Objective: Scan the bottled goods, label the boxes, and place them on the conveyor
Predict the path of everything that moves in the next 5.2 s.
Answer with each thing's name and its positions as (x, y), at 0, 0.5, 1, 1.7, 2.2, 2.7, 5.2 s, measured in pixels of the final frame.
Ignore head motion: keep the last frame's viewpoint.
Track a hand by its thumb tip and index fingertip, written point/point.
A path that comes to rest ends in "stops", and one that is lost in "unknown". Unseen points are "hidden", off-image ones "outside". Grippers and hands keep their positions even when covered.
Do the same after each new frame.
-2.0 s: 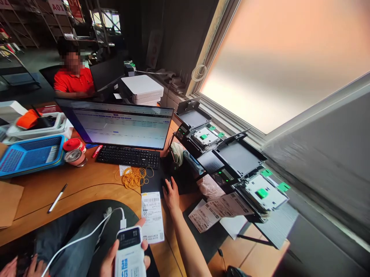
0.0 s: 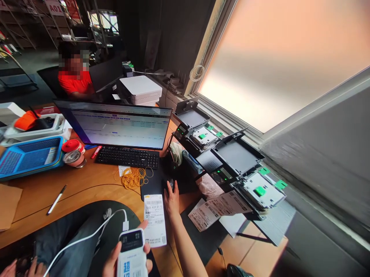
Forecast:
white power bank with cable: (132, 255) (129, 256) (126, 258) (105, 226) (106, 218) (108, 212) (87, 211)
white shipping label: (155, 221) (152, 219) (150, 218) (126, 196) (128, 189) (130, 183) (118, 168)
left hand: (124, 240)/(139, 223) (124, 241)/(139, 221) (117, 239)/(137, 220) (99, 220)/(113, 203) unknown
right hand: (166, 190)/(167, 182) (167, 191)/(167, 183) (166, 192)/(167, 184) (133, 160)/(135, 155) (132, 159)/(134, 155) (133, 157)/(135, 153) (150, 169)/(151, 163)

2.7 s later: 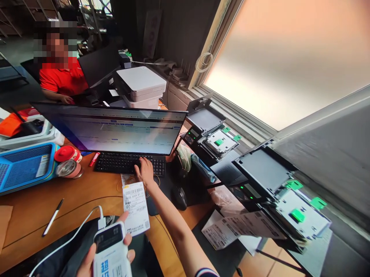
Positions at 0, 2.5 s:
white power bank with cable: (111, 255) outside
white shipping label: (136, 209) (120, 196)
left hand: (104, 246)/(120, 215) (39, 272)/(95, 205)
right hand: (136, 165)/(139, 159) (156, 177)/(156, 170)

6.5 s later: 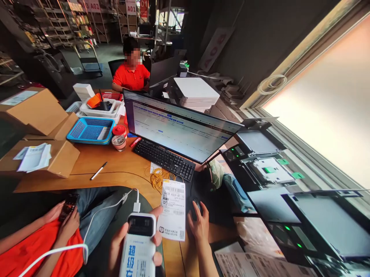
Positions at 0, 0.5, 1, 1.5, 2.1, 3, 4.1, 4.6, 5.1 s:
white power bank with cable: (139, 248) (141, 252) (141, 253) (146, 256) (143, 253) (141, 250) (142, 248) (142, 247) (140, 244)
white shipping label: (172, 210) (174, 212) (175, 213) (179, 216) (177, 214) (174, 213) (176, 214) (176, 216) (174, 213)
left hand: (128, 223)/(152, 211) (130, 224)/(152, 206) (131, 225)/(158, 211) (138, 224)/(159, 218) (133, 223)/(160, 212) (128, 224)/(155, 214) (82, 220)/(81, 221) (78, 225)/(76, 219) (74, 222)/(69, 210)

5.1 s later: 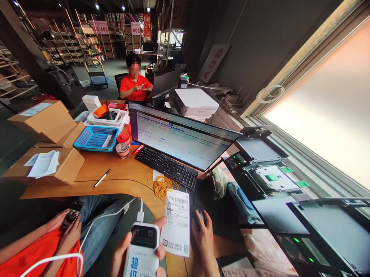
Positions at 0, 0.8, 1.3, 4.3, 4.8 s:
left hand: (79, 228)/(75, 214) (116, 233)/(128, 231) (128, 234)/(153, 220) unknown
right hand: (194, 221)/(196, 211) (196, 220)/(199, 211) (196, 220)/(199, 211) outside unknown

